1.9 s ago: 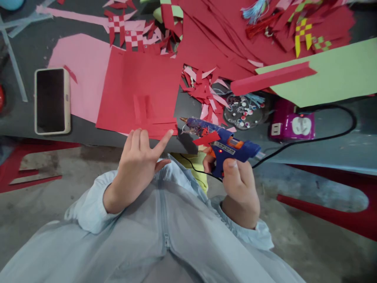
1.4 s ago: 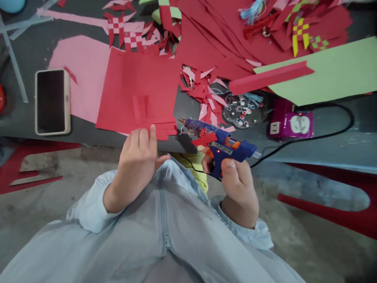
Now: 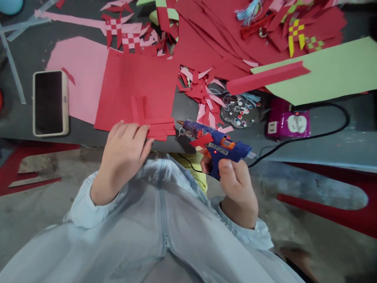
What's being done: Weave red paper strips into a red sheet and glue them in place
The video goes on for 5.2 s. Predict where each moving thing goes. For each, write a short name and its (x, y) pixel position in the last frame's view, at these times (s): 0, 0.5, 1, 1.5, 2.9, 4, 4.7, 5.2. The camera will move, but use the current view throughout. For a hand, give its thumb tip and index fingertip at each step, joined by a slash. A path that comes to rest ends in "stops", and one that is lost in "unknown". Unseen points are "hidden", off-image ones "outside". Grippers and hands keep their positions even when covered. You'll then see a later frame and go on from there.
blue hot glue gun: (216, 145) (215, 145) (214, 142) (215, 138) (213, 138) (177, 137) stops
left hand: (151, 140)/(148, 129) (145, 138)/(151, 122) (150, 138)/(151, 120) (150, 139)/(153, 121) (155, 145)/(152, 124) (153, 143)/(144, 123) stops
right hand: (220, 159)/(199, 167) (219, 158)/(201, 171) (217, 155)/(197, 165) (216, 151)/(200, 164) (215, 151)/(200, 166) (176, 147)/(176, 161) stops

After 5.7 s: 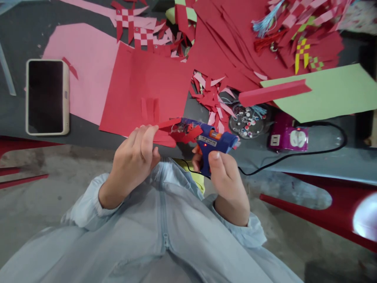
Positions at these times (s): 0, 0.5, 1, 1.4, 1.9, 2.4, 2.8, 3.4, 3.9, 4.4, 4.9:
blue hot glue gun: (206, 140) (226, 137) (225, 137) (225, 138) (223, 138) (223, 138) (223, 138) (221, 139) (223, 141) (225, 143) (231, 145)
left hand: (157, 148)/(157, 126) (152, 145)/(158, 126) (153, 145)/(158, 126) (153, 145)/(158, 126) (154, 146)/(163, 126) (155, 145)/(163, 128) (154, 144)/(159, 124) (154, 145)/(162, 129) (154, 143)/(158, 127) (140, 136)/(150, 125) (144, 135)/(146, 129)
right hand: (208, 152)/(192, 159) (228, 150)/(201, 158) (227, 151)/(200, 155) (227, 151)/(201, 156) (225, 151)/(200, 158) (225, 151)/(201, 161) (225, 151)/(202, 161) (223, 153)/(199, 162) (225, 154)/(202, 162) (228, 157)/(203, 163) (234, 161)/(205, 167)

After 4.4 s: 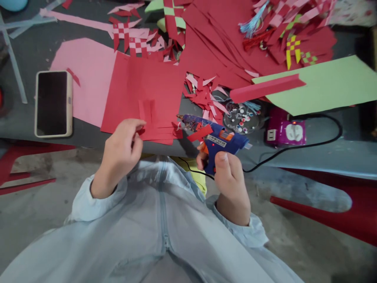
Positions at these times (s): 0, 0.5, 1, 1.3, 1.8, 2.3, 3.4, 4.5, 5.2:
blue hot glue gun: (216, 138) (221, 141) (223, 141) (226, 142) (230, 142) (228, 139) (224, 137) (186, 136) (185, 137)
woven red paper strips: (151, 127) (151, 127) (151, 127) (153, 127) (159, 125) (157, 123) (160, 124) (154, 125) (154, 125)
left hand: (136, 135)/(146, 125) (140, 134)/(142, 129) (152, 140)/(141, 126) (156, 141)/(145, 123) (151, 130)/(147, 112) (148, 107)/(157, 87) (143, 126)/(152, 120) (142, 151)/(150, 146) (142, 151)/(150, 147)
right hand: (218, 151)/(197, 159) (224, 155)/(199, 163) (226, 156)/(201, 165) (229, 156)/(205, 171) (235, 157)/(209, 172) (231, 154)/(208, 169) (227, 151)/(204, 167) (187, 146)/(186, 167) (186, 146)/(187, 168)

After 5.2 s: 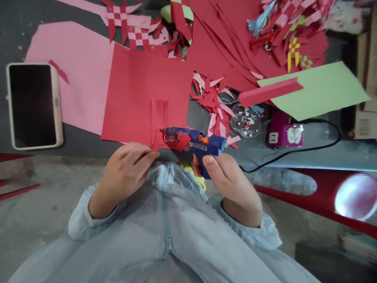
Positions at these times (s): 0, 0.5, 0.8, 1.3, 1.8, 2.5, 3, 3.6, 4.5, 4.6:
blue hot glue gun: (197, 144) (198, 143) (200, 142) (213, 137) (219, 137) (219, 138) (219, 139) (223, 140) (213, 142) (212, 143)
woven red paper strips: (161, 130) (161, 131) (161, 131) (162, 130) (162, 130) (163, 130) (163, 129) (163, 126) (170, 128) (168, 128)
left hand: (149, 159)/(158, 155) (148, 160)/(158, 155) (148, 159)/(160, 155) (154, 152)/(162, 143) (162, 146)/(164, 130) (164, 145)/(163, 129) (163, 144)/(161, 128) (153, 117)/(166, 91) (148, 143)/(163, 136) (148, 147)/(162, 141)
right hand: (202, 155)/(198, 176) (202, 156)/(198, 174) (205, 155)/(197, 172) (216, 151)/(195, 161) (223, 150)/(198, 161) (224, 152)/(201, 165) (223, 152)/(201, 161) (231, 153)/(202, 163) (225, 155)/(209, 174) (223, 155)/(209, 176)

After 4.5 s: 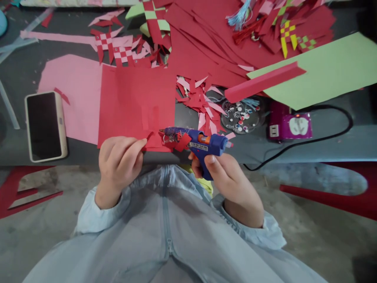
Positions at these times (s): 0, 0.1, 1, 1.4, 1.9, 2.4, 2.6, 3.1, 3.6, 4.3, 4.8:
blue hot glue gun: (197, 144) (196, 144) (183, 142) (183, 142) (183, 141) (183, 141) (183, 141) (183, 141) (199, 134) (218, 131) (219, 131)
left hand: (137, 150)/(147, 143) (138, 153)/(148, 147) (144, 163)/(152, 156) (145, 163)/(153, 155) (146, 163)/(153, 156) (146, 163)/(153, 157) (145, 163)/(153, 157) (144, 163)/(151, 157) (141, 161)/(149, 152) (153, 149)/(154, 133) (155, 148)/(156, 131)
right hand: (205, 156)/(198, 175) (203, 156)/(199, 178) (188, 151)/(190, 174) (189, 150)/(191, 174) (188, 150)/(191, 174) (188, 150)/(191, 173) (188, 151)/(191, 173) (189, 151)/(191, 172) (206, 145)/(187, 158) (220, 144)/(190, 156) (223, 144)/(191, 156)

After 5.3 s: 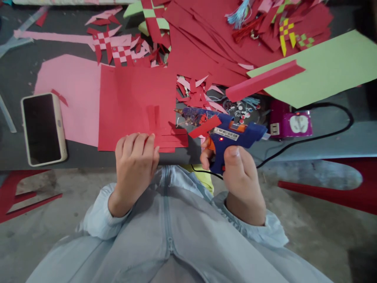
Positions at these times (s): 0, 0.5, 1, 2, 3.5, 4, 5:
blue hot glue gun: (224, 132) (224, 133) (222, 133) (252, 148) (276, 151) (267, 154) (253, 156)
left hand: (156, 149)/(156, 135) (159, 150)/(158, 132) (160, 149)/(157, 132) (158, 142)/(139, 130) (148, 145)/(155, 132) (161, 157)/(158, 151) (158, 159)/(161, 150)
right hand: (230, 145)/(195, 156) (227, 147)/(196, 163) (227, 147)/(198, 164) (258, 162)/(224, 180) (282, 168)/(246, 166) (273, 170)/(240, 168) (253, 172)/(228, 181)

